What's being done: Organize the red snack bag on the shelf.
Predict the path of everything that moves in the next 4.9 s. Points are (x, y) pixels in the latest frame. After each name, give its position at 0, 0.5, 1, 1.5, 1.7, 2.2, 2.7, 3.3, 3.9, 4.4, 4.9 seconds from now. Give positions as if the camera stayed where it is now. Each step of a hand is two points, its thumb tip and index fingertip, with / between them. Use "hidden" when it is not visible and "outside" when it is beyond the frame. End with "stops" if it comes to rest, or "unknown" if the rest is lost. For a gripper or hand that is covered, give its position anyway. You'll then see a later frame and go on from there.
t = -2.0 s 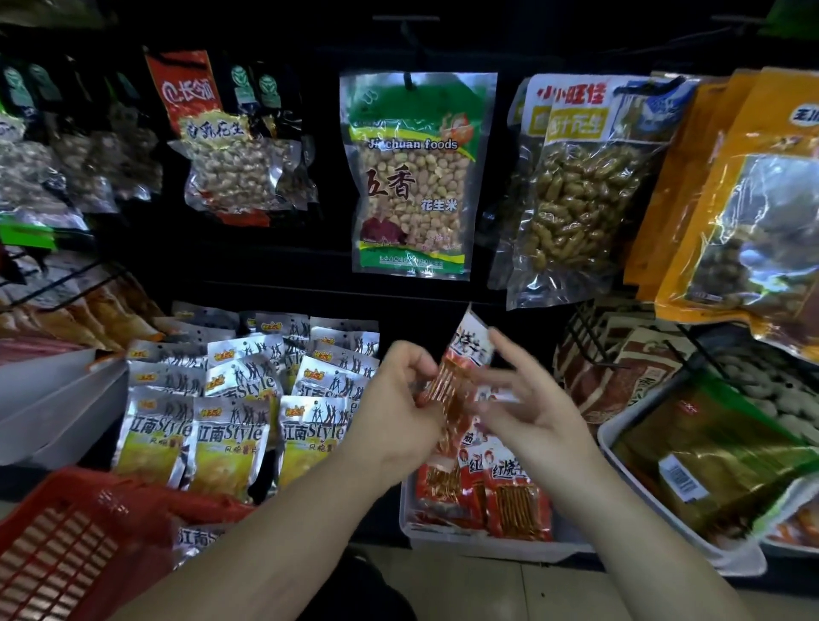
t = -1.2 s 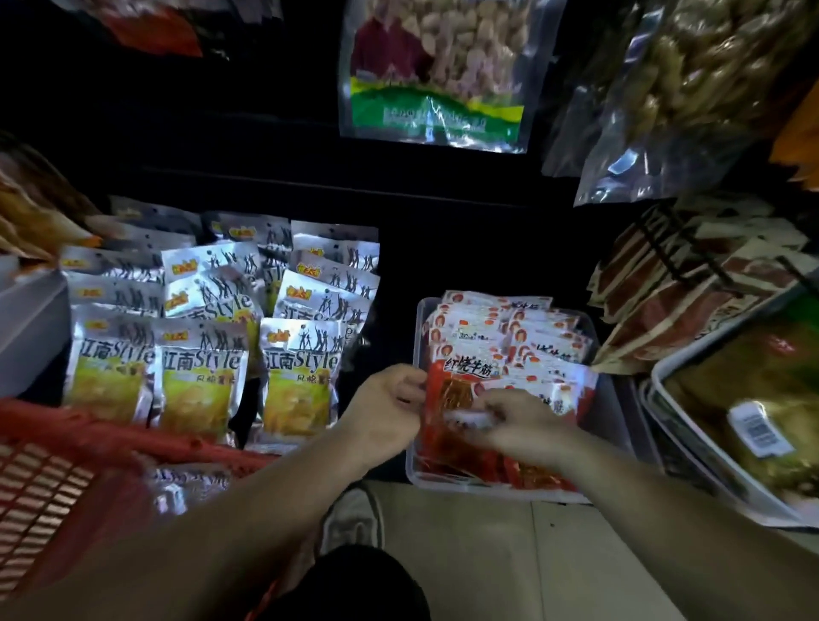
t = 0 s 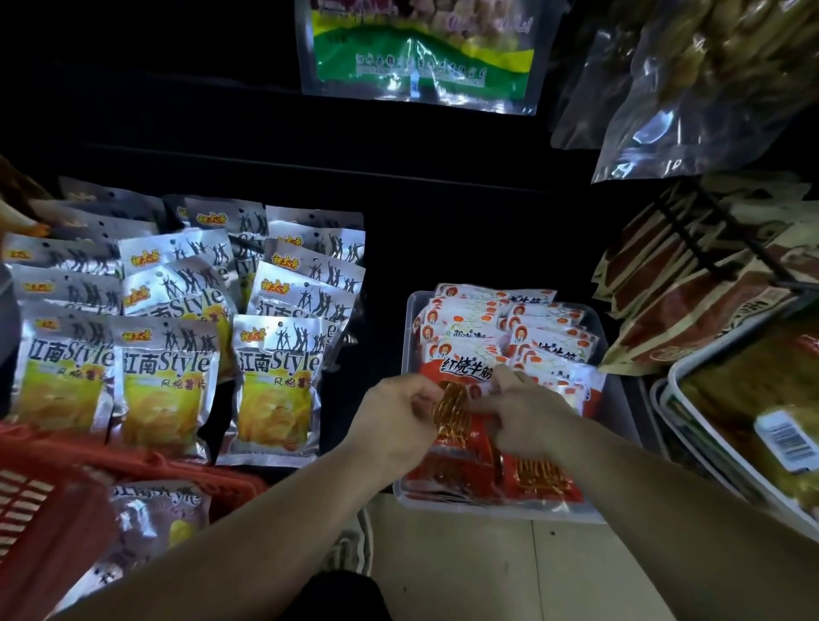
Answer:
red snack packet: (456, 405) (456, 405) (456, 405) (456, 404) (452, 389) (466, 355) (514, 350) (521, 300) (491, 303) (472, 329) (471, 327)
left hand: (421, 413)/(447, 401) (433, 410)/(462, 399) (420, 408)/(449, 397) (408, 410)/(437, 394) (395, 409)/(422, 389) (436, 365)/(430, 337) (499, 353)/(486, 267) (523, 340)/(499, 239) (459, 357)/(455, 275) (468, 312)/(469, 248) (442, 308)/(448, 236)
right hand: (482, 427)/(458, 397) (505, 420)/(531, 432) (492, 419)/(497, 409) (473, 375)/(479, 344) (476, 350)/(476, 350) (476, 305)/(496, 284) (541, 304)/(517, 264) (540, 315)/(524, 245) (544, 326)/(522, 226) (513, 290)/(517, 223) (510, 304)/(506, 252)

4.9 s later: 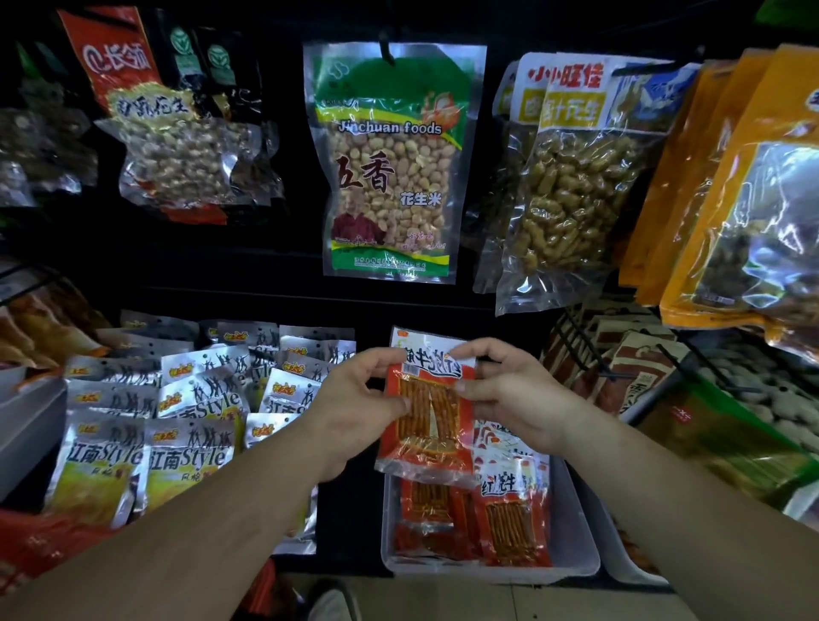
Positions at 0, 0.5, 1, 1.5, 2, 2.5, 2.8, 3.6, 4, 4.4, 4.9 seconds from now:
red snack packet: (429, 410) (436, 381) (429, 406) (440, 454) (425, 466) (430, 515) (437, 532) stops
red snack packet: (430, 501) (430, 501) (430, 501) (430, 501) (430, 501) (430, 501) (430, 501) (429, 463) (426, 427) (445, 428) (396, 417)
left hand: (409, 398)/(410, 352) (429, 439)/(423, 368) (402, 429)/(408, 393) (439, 422)/(433, 384) (407, 463)/(422, 425) (391, 501)/(417, 481) (407, 516)/(423, 497) (388, 461)/(406, 454) (401, 442)/(402, 427) (417, 428)/(410, 415) (359, 412)/(376, 407)
right hand: (453, 393)/(449, 360) (451, 417)/(442, 362) (446, 389)/(464, 320) (425, 377)/(410, 363) (447, 434)/(452, 440) (428, 498)/(424, 499) (455, 510)/(438, 509) (437, 453)/(447, 423) (432, 413)/(444, 406) (459, 395)/(467, 378) (446, 430)/(444, 421)

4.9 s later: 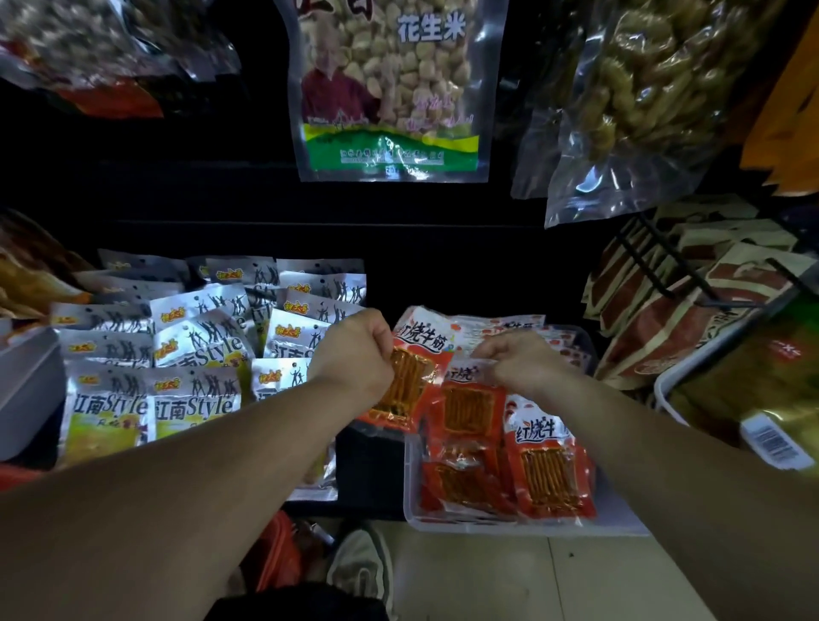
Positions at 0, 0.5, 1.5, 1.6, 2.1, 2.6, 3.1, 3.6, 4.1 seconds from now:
red snack packet: (407, 375) (421, 372) (477, 412) (482, 410) (479, 341) (489, 317) (466, 314) (488, 377) (491, 316)
red snack packet: (467, 407) (469, 448) stops
left hand: (368, 358)/(388, 352) (394, 363)/(386, 342) (459, 345)/(468, 318) (462, 338)/(465, 299) (465, 350)/(438, 305) (465, 383)/(440, 288) (470, 339)/(456, 294) (447, 343)/(446, 320) (471, 395)/(462, 305)
right hand: (474, 374)/(472, 365) (492, 300)/(489, 312) (490, 344)/(475, 306) (498, 344)/(485, 314) (506, 351)/(505, 298) (506, 368)/(508, 268) (488, 348)/(475, 276) (507, 327)/(509, 266) (514, 366)/(498, 295)

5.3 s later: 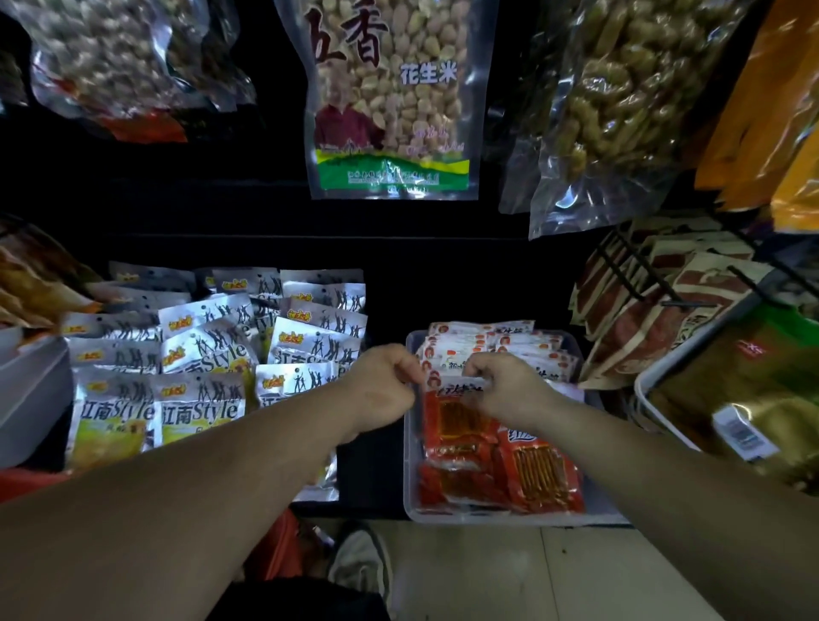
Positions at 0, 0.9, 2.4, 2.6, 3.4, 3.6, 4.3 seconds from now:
red snack packet: (459, 419) (457, 482) stops
red snack packet: hidden (453, 417) (464, 326) (453, 312) (449, 346) (463, 341) (479, 333)
left hand: (411, 397)/(425, 381) (404, 401)/(424, 387) (450, 361)/(455, 322) (447, 352)/(448, 311) (438, 335)/(435, 317) (430, 339)/(441, 322) (467, 379)/(464, 314)
right hand: (461, 397)/(470, 391) (462, 392)/(463, 363) (480, 330)/(490, 280) (478, 379)/(463, 311) (464, 325)/(461, 281) (478, 329)/(477, 293) (493, 335)/(502, 268)

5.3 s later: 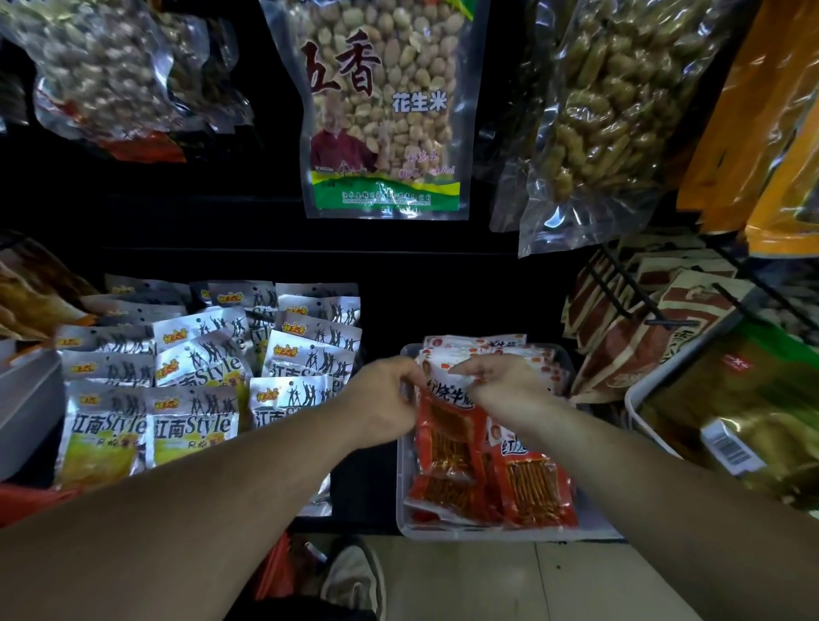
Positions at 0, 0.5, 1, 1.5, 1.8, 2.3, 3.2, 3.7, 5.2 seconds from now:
red snack packet: (450, 412) (450, 502) (444, 485) stops
red snack packet: (449, 455) (449, 455) (442, 427) (432, 398) (433, 410) (460, 404) (456, 334) (463, 342) (476, 368)
left hand: (420, 414)/(431, 391) (416, 434)/(429, 411) (404, 417)/(415, 403) (408, 407)/(416, 393) (423, 384)/(422, 361) (438, 373)/(438, 315) (457, 385)/(450, 333) (443, 377)/(438, 329) (480, 425)/(498, 416)
right hand: (470, 393)/(450, 373) (450, 486)/(439, 473) (448, 400)/(450, 368) (455, 367)/(447, 371) (441, 367)/(469, 344) (480, 363)/(466, 316) (484, 365)/(473, 318) (491, 345)/(482, 302) (482, 352)/(478, 296)

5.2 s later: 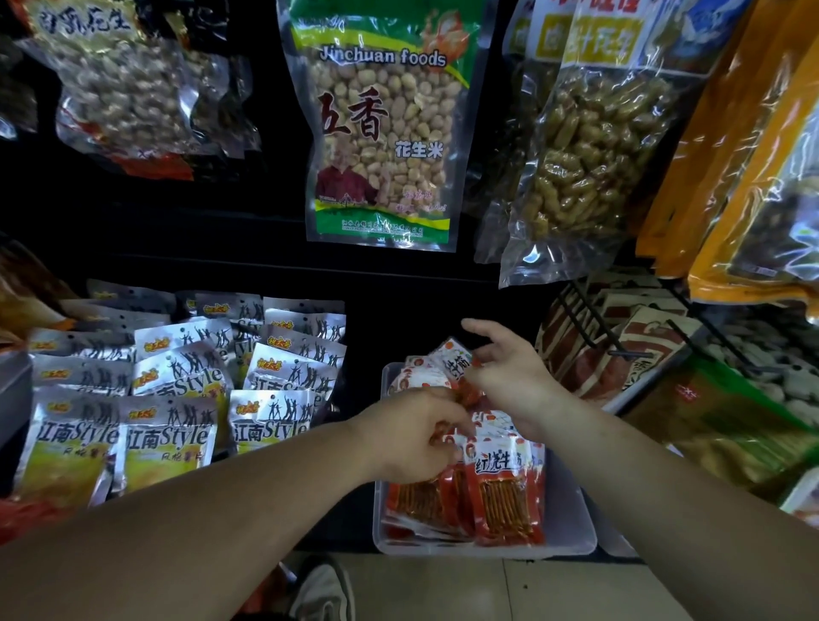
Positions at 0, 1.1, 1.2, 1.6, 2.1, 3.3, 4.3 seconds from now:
red snack packet: (457, 388) (420, 505) (419, 504) (418, 491) stops
red snack packet: (421, 446) (421, 446) (421, 446) (419, 441) (417, 398) (459, 385) (443, 352)
left hand: (458, 442)/(475, 434) (377, 441)/(403, 420) (370, 439)/(399, 421) (374, 425)/(387, 404) (401, 406)/(403, 386) (435, 353)/(425, 313) (444, 401)/(435, 344)
right hand: (462, 374)/(461, 321) (429, 523)/(412, 504) (419, 515)/(403, 492) (428, 426)/(430, 398) (440, 381)/(444, 392) (465, 376)/(463, 324) (478, 381)/(471, 336)

